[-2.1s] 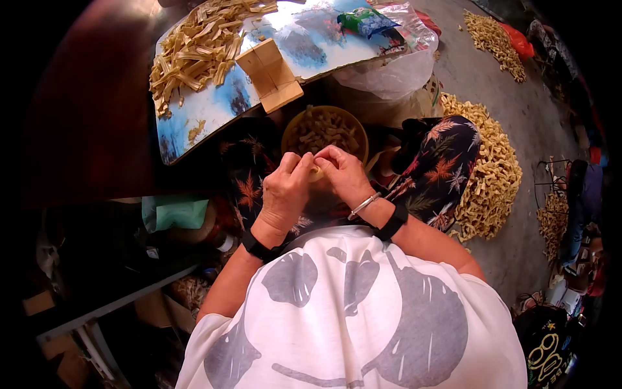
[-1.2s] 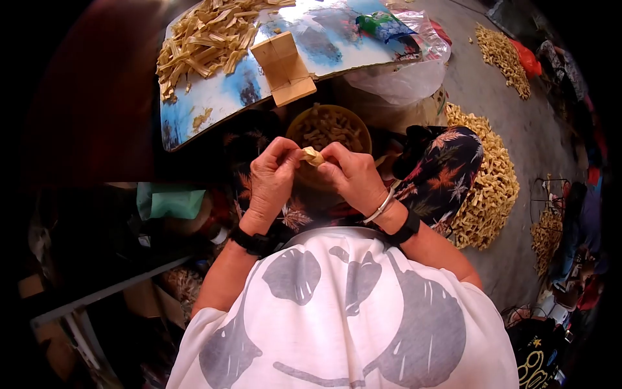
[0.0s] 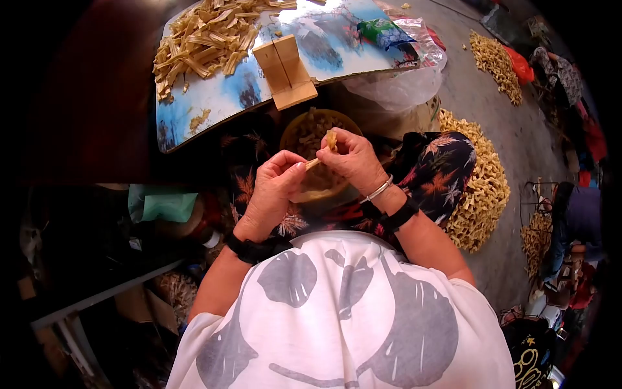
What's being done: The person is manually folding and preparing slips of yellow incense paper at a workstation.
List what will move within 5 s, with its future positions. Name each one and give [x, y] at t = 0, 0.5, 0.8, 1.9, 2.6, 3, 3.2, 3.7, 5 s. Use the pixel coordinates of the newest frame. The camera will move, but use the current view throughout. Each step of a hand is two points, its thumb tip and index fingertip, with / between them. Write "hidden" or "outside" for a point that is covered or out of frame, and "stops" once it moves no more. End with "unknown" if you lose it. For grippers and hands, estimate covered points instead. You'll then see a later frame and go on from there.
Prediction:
long yellow strip: [312, 164] [306, 142] [280, 74] [301, 159] [312, 146] [306, 149] [303, 165] [322, 170] [331, 175]
small knotted yellow piece: hidden hidden hidden [319, 120] [339, 142] [341, 135] [335, 151] hidden hidden
left hand: [304, 164]/[305, 163] [296, 146]/[302, 156] [270, 82]/[271, 84] [306, 123]/[309, 123] [336, 148]/[336, 148] [328, 149]/[329, 152] [324, 165]/[324, 170] [296, 155]/[302, 150] [317, 158]/[319, 156]
right hand: [318, 154]/[322, 152] [317, 123]/[311, 129] [298, 55]/[299, 66] [329, 117]/[322, 120] [341, 129]/[338, 139] [331, 144]/[330, 147] [327, 162]/[327, 164] [341, 166]/[340, 162] [341, 174]/[339, 171]

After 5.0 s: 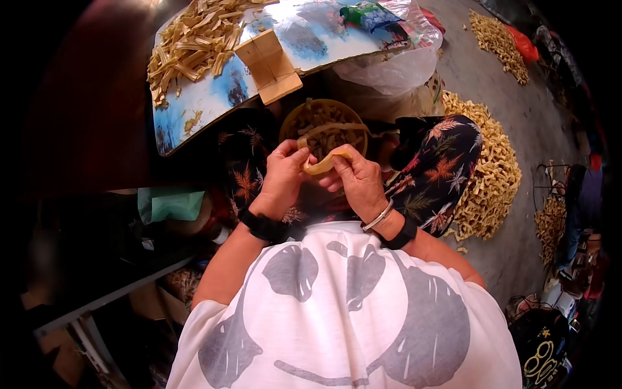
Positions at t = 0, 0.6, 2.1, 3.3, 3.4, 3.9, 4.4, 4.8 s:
long yellow strip: [323, 165] [317, 165] [297, 141] [304, 157] [309, 139] [291, 160] [284, 103] [259, 53]
left hand: [308, 148]/[310, 147] [306, 164]/[308, 150] [304, 147]/[312, 137] [295, 163]/[297, 165] [297, 151]/[298, 150] [281, 123]/[285, 118] [274, 111]/[277, 115] [249, 56]/[250, 61]
right hand: [330, 163]/[329, 161] [314, 152]/[317, 152] [320, 157]/[322, 148] [309, 146]/[312, 146] [303, 152]/[306, 152] [295, 137]/[294, 151] [290, 86]/[296, 98] [273, 41]/[278, 39]

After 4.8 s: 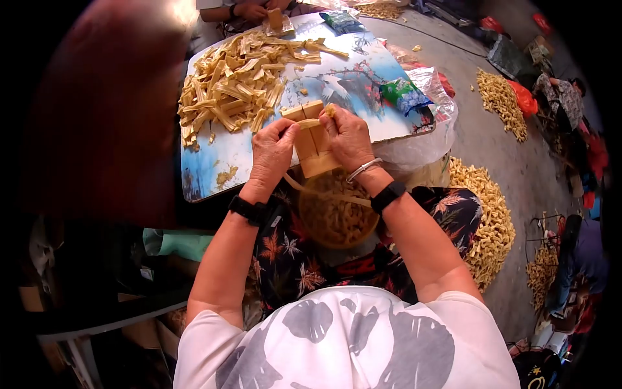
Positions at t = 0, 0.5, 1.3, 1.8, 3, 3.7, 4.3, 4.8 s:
long yellow strip: [307, 124] [306, 195] [341, 234] [346, 239] [338, 224] [348, 219] [322, 186] [306, 128]
left hand: [297, 125]/[295, 128] [284, 165]/[287, 162] [334, 230]/[342, 234] [338, 241]/[346, 227] [321, 221]/[322, 214] [338, 235]/[340, 233] [308, 195]/[305, 192] [298, 127]/[297, 129]
right hand: [323, 116]/[326, 114] [351, 184]/[348, 182] [340, 250]/[337, 246] [350, 227]/[350, 230] [352, 236]/[352, 241] [341, 226]/[347, 219] [339, 172]/[334, 177] [323, 123]/[328, 121]

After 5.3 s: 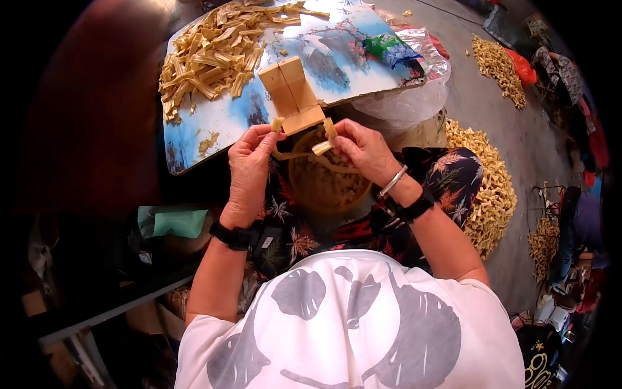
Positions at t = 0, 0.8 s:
long yellow strip: [290, 156] [328, 182]
left hand: [276, 131]/[281, 129] [322, 196]/[325, 190]
right hand: [336, 137]/[332, 138] [330, 212]/[332, 208]

